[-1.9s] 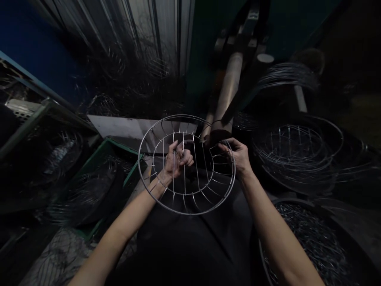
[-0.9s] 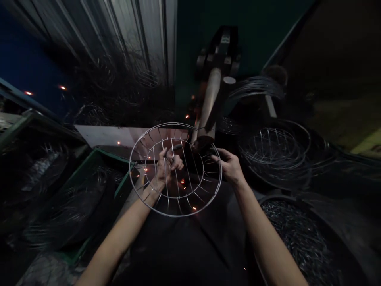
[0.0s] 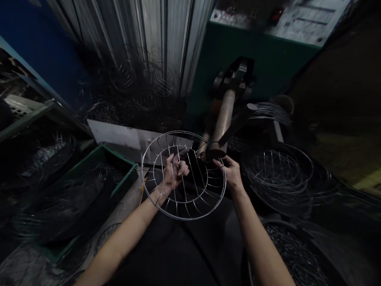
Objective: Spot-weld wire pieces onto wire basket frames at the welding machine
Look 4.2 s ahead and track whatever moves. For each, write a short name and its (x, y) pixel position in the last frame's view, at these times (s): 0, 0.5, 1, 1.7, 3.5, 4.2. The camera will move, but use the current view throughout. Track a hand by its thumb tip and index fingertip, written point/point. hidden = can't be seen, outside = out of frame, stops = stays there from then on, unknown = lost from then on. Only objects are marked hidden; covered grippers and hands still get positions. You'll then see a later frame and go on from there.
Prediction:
round wire basket frame: (184, 175) (182, 174) (184, 175) (181, 171) (174, 174) (177, 181)
left hand: (174, 152)/(187, 154) (174, 153)/(179, 163) (175, 156)/(183, 166) (173, 154)/(182, 154) (164, 170)/(165, 164) (177, 174)/(172, 164)
right hand: (213, 160)/(214, 159) (218, 167)/(218, 163) (220, 170)/(219, 166) (214, 159)/(215, 158) (215, 174)/(214, 170) (211, 168)/(212, 167)

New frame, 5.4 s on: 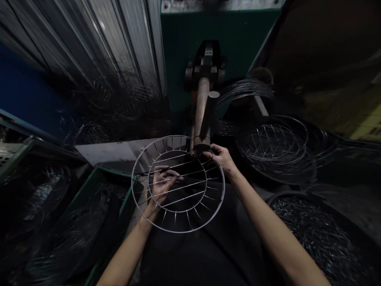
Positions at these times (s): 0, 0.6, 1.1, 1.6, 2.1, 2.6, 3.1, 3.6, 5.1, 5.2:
round wire basket frame: (178, 183) (177, 180) (186, 182) (186, 182) (186, 179) (184, 178) (186, 178) (185, 180) (187, 187) (190, 182)
left hand: (176, 176)/(167, 168) (168, 162)/(176, 168) (173, 171)/(176, 175) (177, 172)/(177, 178) (176, 172)/(179, 172) (174, 171)/(177, 174) (176, 172)/(177, 176) (175, 173)/(178, 171) (179, 178)/(184, 178) (179, 178)/(183, 177)
right hand: (203, 154)/(204, 153) (208, 159)/(206, 156) (204, 150)/(202, 149) (212, 153)/(209, 148) (211, 152)/(208, 149) (205, 149)/(204, 147) (207, 150)/(206, 148) (207, 151)/(206, 150) (211, 154)/(210, 153) (210, 154)/(210, 152)

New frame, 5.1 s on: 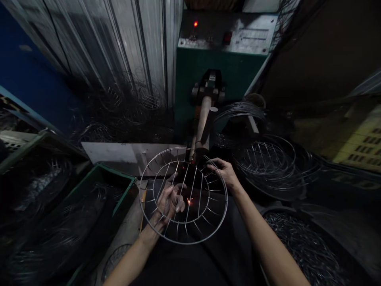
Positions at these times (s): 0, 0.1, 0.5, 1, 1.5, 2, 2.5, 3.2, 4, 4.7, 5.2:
round wire basket frame: (183, 195) (186, 189) (183, 194) (180, 180) (179, 179) (177, 178) (180, 179) (179, 178) (180, 178) (180, 180) (181, 177)
left hand: (177, 184)/(181, 185) (176, 184)/(180, 184) (174, 184)/(179, 179) (170, 175)/(176, 172) (171, 170)/(174, 173) (172, 171)/(179, 166) (176, 172)/(181, 168) (175, 172)/(179, 162) (177, 172)/(180, 164) (177, 165)/(178, 170) (176, 165)/(177, 168)
right hand: (209, 165)/(209, 163) (209, 164)/(209, 163) (207, 166)/(208, 166) (203, 162)/(206, 163) (203, 161)/(205, 160) (208, 161)/(207, 159) (210, 161)/(208, 159) (205, 158)/(205, 157) (206, 159)/(205, 159) (214, 173)/(214, 168) (208, 160)/(208, 159)

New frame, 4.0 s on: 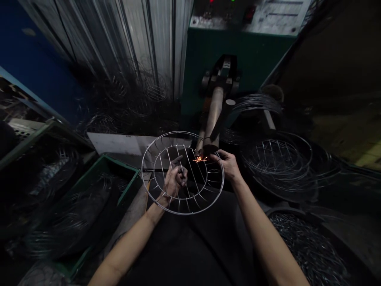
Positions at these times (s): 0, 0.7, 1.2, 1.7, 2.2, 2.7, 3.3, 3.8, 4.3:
left hand: (180, 166)/(182, 159) (180, 160)/(181, 164) (179, 159)/(180, 162) (178, 161)/(178, 167) (177, 163)/(176, 166) (177, 161)/(177, 166) (174, 162)/(176, 165) (180, 177)/(176, 169) (185, 174)/(175, 170)
right hand: (210, 155)/(209, 154) (218, 168)/(218, 164) (212, 155)/(212, 154) (214, 160)/(214, 157) (215, 161)/(214, 156) (214, 159)/(214, 156) (211, 156)/(212, 149) (215, 166)/(214, 161) (211, 158)/(211, 158)

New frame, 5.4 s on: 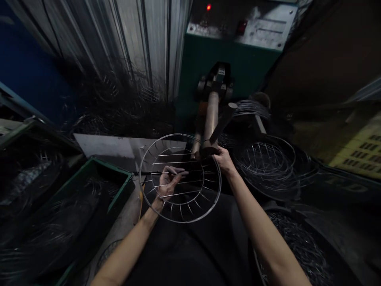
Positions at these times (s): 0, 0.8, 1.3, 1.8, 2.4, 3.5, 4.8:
round wire basket frame: (180, 177) (177, 175) (177, 176) (181, 180) (177, 171) (175, 170) (175, 165)
left hand: (180, 173)/(174, 174) (179, 174)/(172, 174) (178, 185)/(174, 173) (184, 187)/(177, 177) (183, 180)/(175, 171) (182, 177)/(173, 170) (184, 172)/(175, 167)
right hand: (204, 150)/(203, 148) (207, 153)/(207, 151) (217, 164)/(217, 159) (218, 173)/(219, 168) (211, 163)/(218, 160) (208, 161)/(217, 155) (209, 161)/(216, 152)

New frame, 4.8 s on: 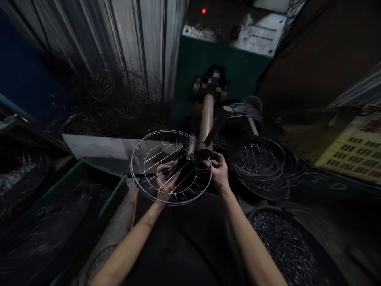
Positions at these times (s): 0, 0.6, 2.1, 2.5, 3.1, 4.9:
round wire basket frame: (171, 167) (166, 167) (159, 161) (159, 153) (159, 160) (162, 166)
left hand: (180, 174)/(170, 169) (178, 175)/(167, 170) (164, 174)/(154, 167) (163, 167)/(153, 161) (162, 171)/(155, 162) (157, 166)/(150, 169)
right hand: (205, 163)/(211, 154) (200, 163)/(208, 154) (216, 205)/(214, 205) (208, 204)/(208, 202) (207, 206)/(204, 203) (210, 198)/(208, 193)

